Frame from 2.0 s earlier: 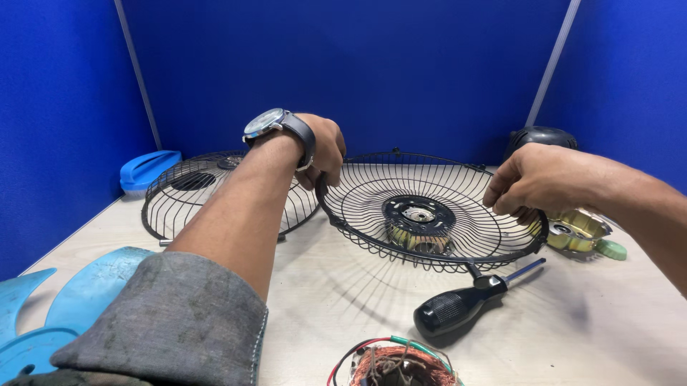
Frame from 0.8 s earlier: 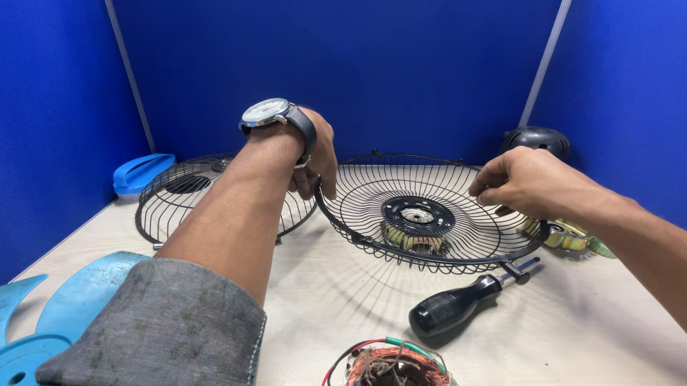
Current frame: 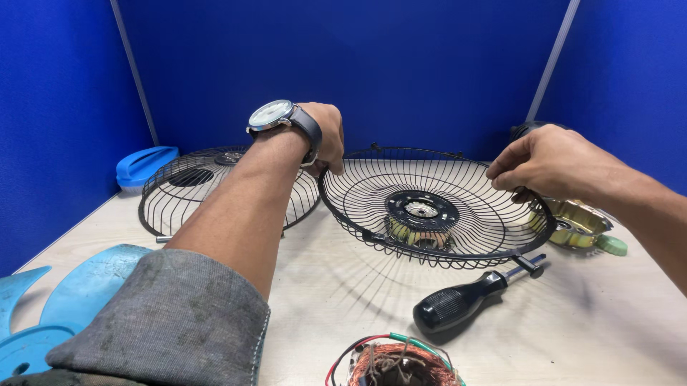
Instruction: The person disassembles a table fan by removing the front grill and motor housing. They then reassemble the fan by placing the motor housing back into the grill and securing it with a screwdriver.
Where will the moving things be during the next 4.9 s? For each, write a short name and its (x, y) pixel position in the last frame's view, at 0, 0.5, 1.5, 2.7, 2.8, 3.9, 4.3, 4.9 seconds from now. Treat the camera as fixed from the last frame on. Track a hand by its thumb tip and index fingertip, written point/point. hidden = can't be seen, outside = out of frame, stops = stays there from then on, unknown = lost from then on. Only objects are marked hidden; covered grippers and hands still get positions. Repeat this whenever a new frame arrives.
left hand: (336, 173)/(331, 162) (337, 176)/(322, 166) (340, 173)/(333, 164) (405, 209)/(401, 185) (404, 207)/(402, 185) (401, 205)/(395, 182) (403, 203)/(400, 182) (401, 200)/(402, 180)
right hand: (498, 185)/(496, 177) (492, 183)/(488, 176) (494, 188)/(492, 180) (499, 187)/(500, 181) (500, 187)/(500, 182) (506, 192)/(505, 184) (513, 196)/(509, 188) (523, 203)/(520, 194)

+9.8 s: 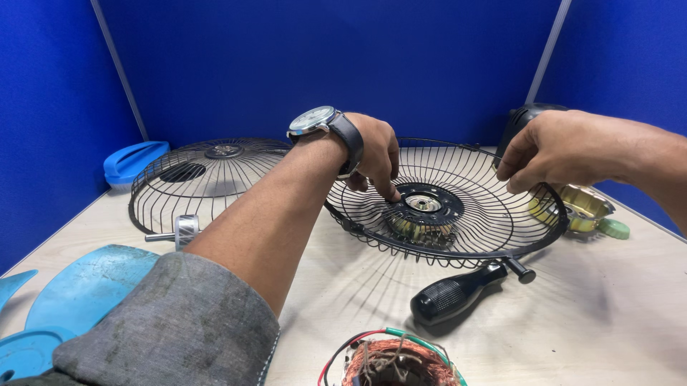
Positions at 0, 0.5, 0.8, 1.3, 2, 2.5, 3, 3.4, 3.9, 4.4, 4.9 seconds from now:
left hand: (400, 201)/(389, 178) (399, 200)/(388, 177) (396, 201)/(385, 178) (401, 201)/(388, 179) (402, 202)/(388, 181) (402, 204)/(388, 181) (402, 202)/(389, 181) (435, 173)/(436, 162) (443, 181)/(442, 168) (439, 166)/(431, 161) (442, 178)/(432, 172)
right hand: (512, 188)/(511, 177) (509, 190)/(509, 179) (510, 190)/(508, 179) (512, 189)/(510, 178) (512, 189)/(510, 178) (513, 189)/(510, 178) (510, 189)/(510, 177) (460, 172)/(456, 149) (454, 159)/(455, 157) (450, 155)/(453, 162) (455, 162)/(456, 174)

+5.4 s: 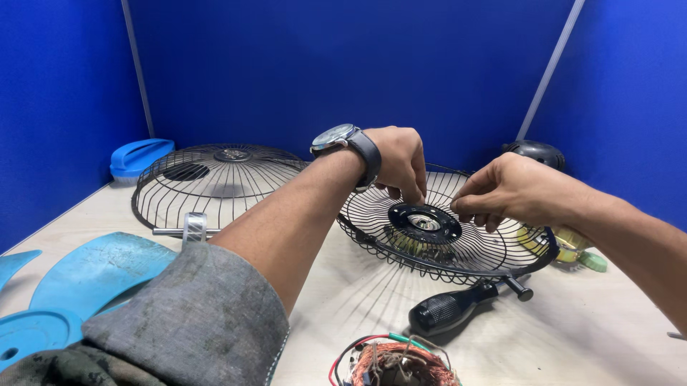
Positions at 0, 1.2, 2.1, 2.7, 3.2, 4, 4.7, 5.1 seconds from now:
black wire fan grill with ring hub: (426, 223) (426, 223) (426, 223) (427, 223) (425, 224) (426, 227) (426, 242) (425, 265)
small metal screw: (451, 207) (444, 220) (442, 219) (442, 218) (440, 218) hidden hidden hidden
left hand: (416, 205)/(417, 194) (406, 219)/(411, 206) (402, 224)/(412, 208) (399, 224)/(425, 212) (399, 223)/(426, 213) (404, 227)/(429, 215) (488, 251)/(493, 229) (496, 278)/(494, 252)
right hand: (451, 204)/(455, 212) (444, 217)/(444, 213) (442, 218)/(443, 211) (441, 213)/(444, 210) (439, 213)/(447, 214) (453, 205)/(457, 207) (494, 291)/(476, 268) outside/(479, 367)

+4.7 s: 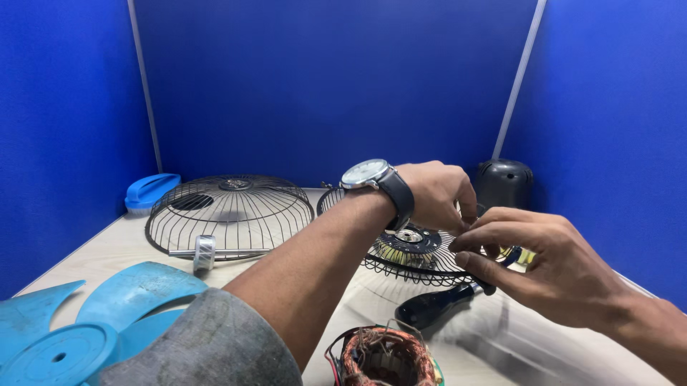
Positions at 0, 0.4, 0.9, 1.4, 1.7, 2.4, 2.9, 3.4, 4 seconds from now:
black wire fan grill with ring hub: (411, 236) (412, 256) (418, 257) (415, 241) (417, 244) (411, 236) stops
black-handled screwdriver: (448, 300) (448, 300) (440, 323) (527, 248) (507, 176) (459, 160) (457, 157) (457, 156) (450, 156)
left hand: (461, 240)/(467, 223) (469, 263)/(470, 244) (449, 255)/(461, 245) (427, 272)/(451, 246) (445, 265)/(451, 243) (433, 199)/(435, 193) (417, 234)/(421, 217) (415, 238)/(420, 218) (448, 202)/(437, 201)
right hand: (462, 267)/(448, 251) (473, 344)/(448, 323) (447, 378)/(432, 330) (531, 266)/(520, 226) (533, 121)/(516, 147) (479, 115)/(475, 123) (471, 116)/(474, 114) (472, 115)/(474, 115) (448, 131)/(457, 113)

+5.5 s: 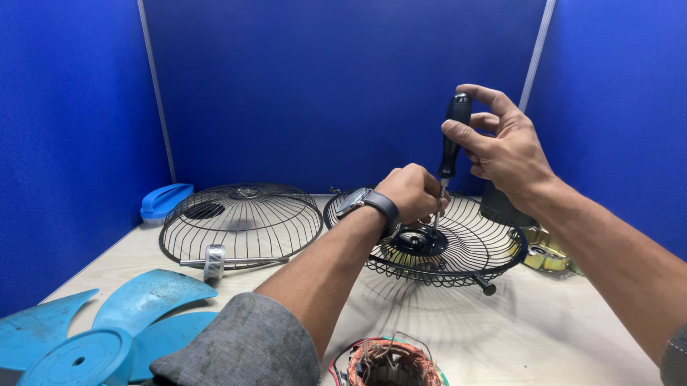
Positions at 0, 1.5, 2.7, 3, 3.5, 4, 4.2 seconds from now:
right hand: (449, 127)/(460, 92) (457, 118)/(461, 86) (449, 129)/(470, 103) (446, 134)/(444, 131) (441, 160)/(433, 132) (440, 152)/(439, 152) (445, 151)/(441, 143)

